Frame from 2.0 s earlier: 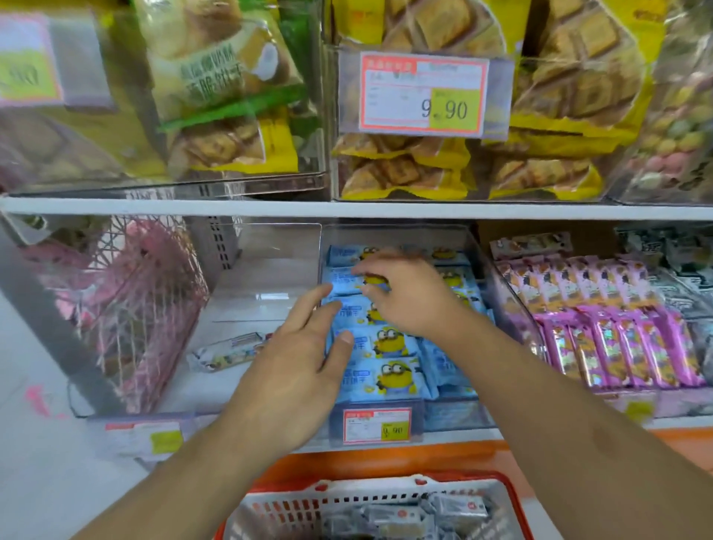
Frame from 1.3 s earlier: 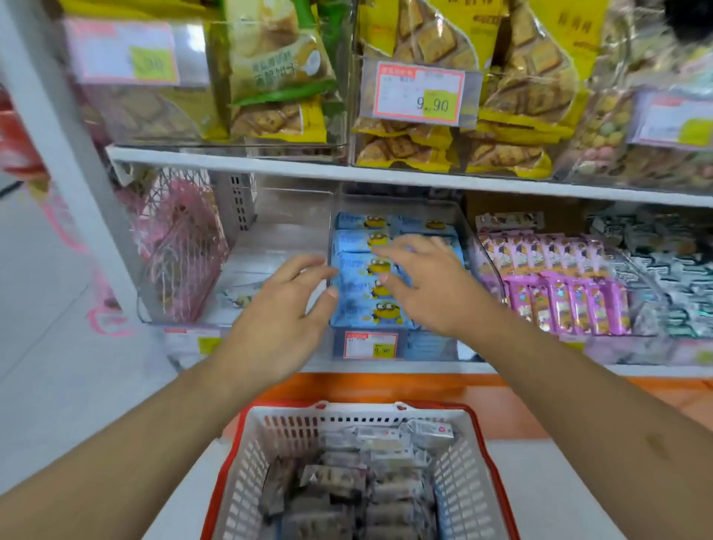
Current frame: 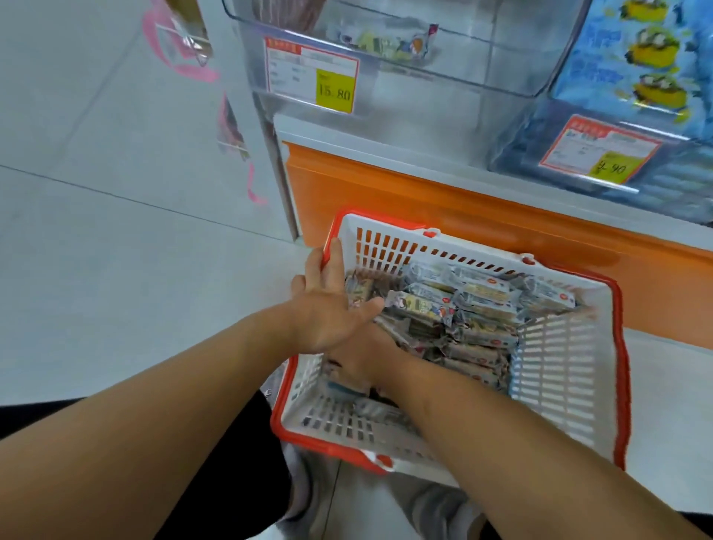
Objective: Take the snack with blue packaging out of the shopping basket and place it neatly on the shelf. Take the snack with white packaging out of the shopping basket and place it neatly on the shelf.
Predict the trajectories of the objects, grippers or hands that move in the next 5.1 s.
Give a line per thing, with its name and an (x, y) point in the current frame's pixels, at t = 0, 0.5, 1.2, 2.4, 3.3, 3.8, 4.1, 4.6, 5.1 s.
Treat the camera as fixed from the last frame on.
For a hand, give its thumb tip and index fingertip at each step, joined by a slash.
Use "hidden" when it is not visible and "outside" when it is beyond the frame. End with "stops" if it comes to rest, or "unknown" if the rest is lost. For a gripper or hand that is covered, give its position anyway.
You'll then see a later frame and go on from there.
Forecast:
blue cartoon snack packet: (348, 366) (341, 367) (624, 257) outside outside stops
white snack bar: hidden hidden hidden hidden hidden (554, 300) (561, 306) outside outside
left hand: (382, 299)/(336, 239) (383, 299)/(338, 238) (673, 212)/(589, 203) outside (386, 255)/(371, 223) (383, 299)/(325, 230) (384, 298)/(325, 232) (655, 209)/(637, 190) outside

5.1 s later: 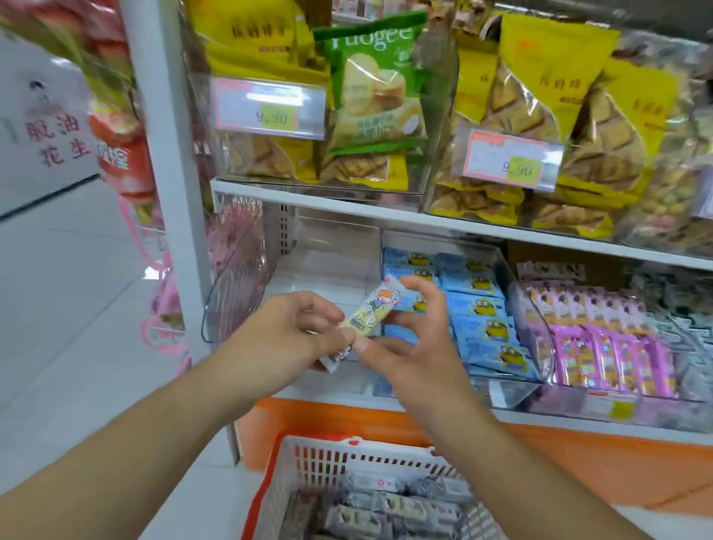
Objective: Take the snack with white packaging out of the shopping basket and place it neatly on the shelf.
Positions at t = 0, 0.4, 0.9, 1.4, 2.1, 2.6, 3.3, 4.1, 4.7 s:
white snack bar: (363, 321) (283, 270) (263, 281) (262, 289) stops
white snack bar: (299, 320) (299, 320) (299, 320) (296, 317) (291, 289) (279, 292) stops
left hand: (352, 331)/(342, 321) (266, 280)/(268, 296) (278, 311)/(265, 335) (274, 317)/(270, 328) (279, 305)/(269, 325) (270, 316)/(259, 323) (279, 319)/(274, 325) (294, 512)/(261, 454) outside/(258, 464)
right hand: (357, 341)/(397, 279) (282, 298)/(289, 256) (256, 290)/(267, 255) (299, 329)/(300, 315) (280, 299)/(297, 271) (278, 285)/(284, 281) (283, 278)/(292, 271) outside/(408, 523) outside

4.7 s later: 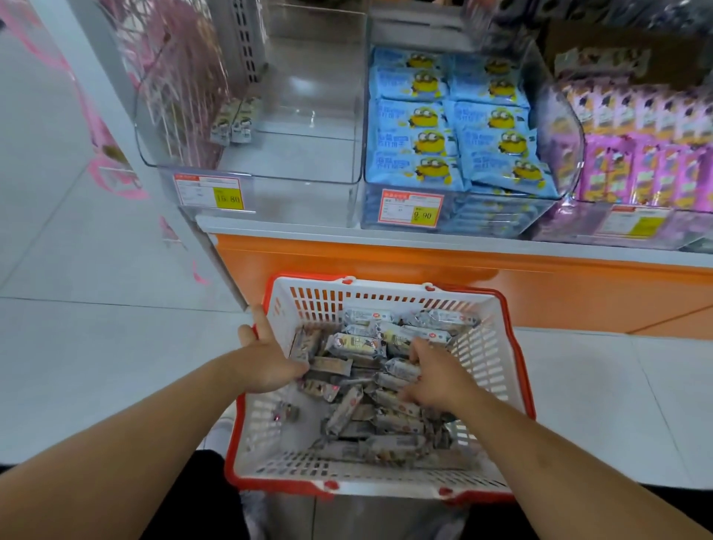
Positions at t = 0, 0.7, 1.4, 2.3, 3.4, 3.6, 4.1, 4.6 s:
white snack bar: (405, 371) (369, 319) (278, 117) (265, 120) stops
white snack bar: hidden hidden hidden hidden (380, 370) (372, 337) (362, 228) (285, 131)
left hand: (309, 365)/(253, 301) (396, 314)/(380, 312) (209, 97)/(217, 120) (237, 150)/(222, 182) (306, 345)/(278, 300) (368, 320)/(345, 338) (364, 227)/(350, 236) (228, 135)/(217, 183)
right hand: (396, 395)/(410, 361) (380, 341)/(362, 298) (242, 137)/(256, 65) (249, 118)/(258, 88) (405, 378)/(388, 362) (389, 343)/(374, 324) (345, 267)/(350, 178) (246, 141)/(264, 88)

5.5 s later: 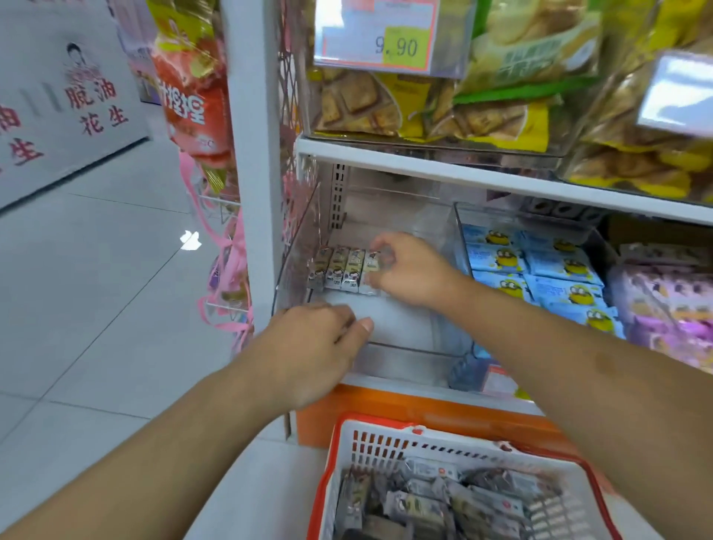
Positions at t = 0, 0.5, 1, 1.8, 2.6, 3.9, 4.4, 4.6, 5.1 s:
white snack bar: hidden hidden outside (496, 459) (386, 277) hidden (386, 274) stops
left hand: (370, 316)/(350, 344) (402, 503)/(372, 465) (392, 523)/(361, 481) (516, 476)/(487, 453) (375, 330)/(350, 347) (365, 331)/(341, 352) (438, 427)/(407, 435) (408, 506)/(361, 447) (388, 508)/(347, 470)
right hand: (365, 278)/(369, 252) outside/(470, 538) outside (498, 512)/(512, 451) (387, 278)/(386, 261) (317, 286)/(312, 256) (473, 425)/(467, 427) outside outside

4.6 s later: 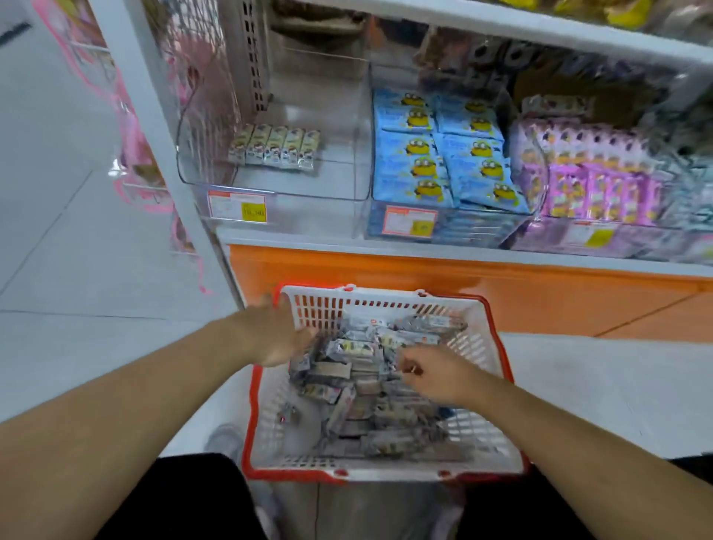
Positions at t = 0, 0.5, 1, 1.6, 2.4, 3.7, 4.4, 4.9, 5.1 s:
white snack bar: hidden (393, 409) (375, 360) (354, 222) (323, 155) stops
white snack bar: hidden hidden hidden hidden hidden (397, 431) (362, 358) (359, 232) (324, 150)
left hand: (324, 324)/(291, 295) (316, 336)/(285, 319) (377, 332)/(357, 336) (370, 212)/(356, 227) (272, 174)/(256, 199) (317, 361)/(272, 380) (358, 362)/(377, 311) (355, 272)/(377, 181) (333, 182)/(325, 96)
right hand: (408, 374)/(409, 377) (399, 427)/(405, 409) (405, 360)/(376, 345) (337, 242)/(342, 180) (313, 161)/(327, 144) (401, 436)/(417, 439) (376, 345)/(369, 331) (373, 211)/(375, 195) (398, 186)/(396, 162)

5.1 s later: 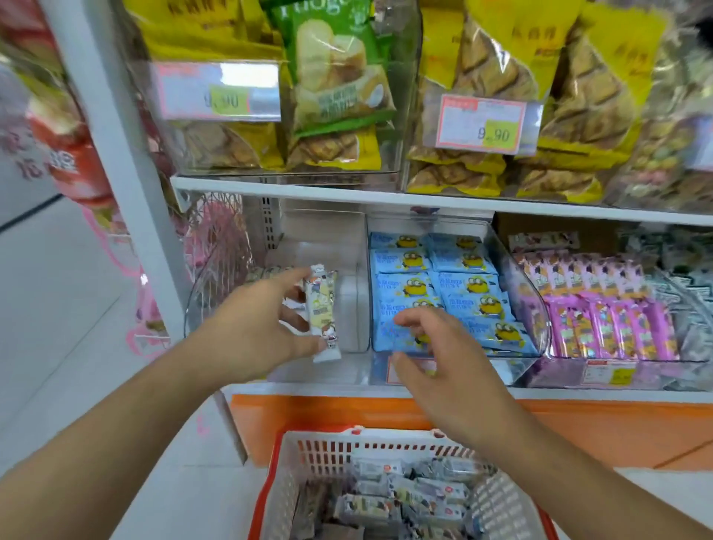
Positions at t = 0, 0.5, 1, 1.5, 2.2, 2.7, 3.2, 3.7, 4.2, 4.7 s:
white snack bar: (323, 313) (350, 290) stops
white snack bar: hidden hidden hidden hidden outside outside (286, 371) (244, 318) (235, 321) (232, 318)
left hand: (331, 347)/(323, 265) (353, 309)/(352, 269) (344, 295)/(344, 260) (330, 353)/(340, 347) outside/(258, 487) outside/(357, 536) (300, 362)/(295, 371) (230, 335)/(238, 334) (237, 340)/(240, 335) (236, 338)/(244, 325)
right hand: (396, 349)/(393, 324) (373, 362)/(372, 289) (371, 366)/(361, 302) (418, 421)/(405, 395) outside outside/(361, 506) (268, 412)/(282, 336) (224, 347)/(248, 307) (239, 347)/(240, 320) (226, 341)/(231, 313)

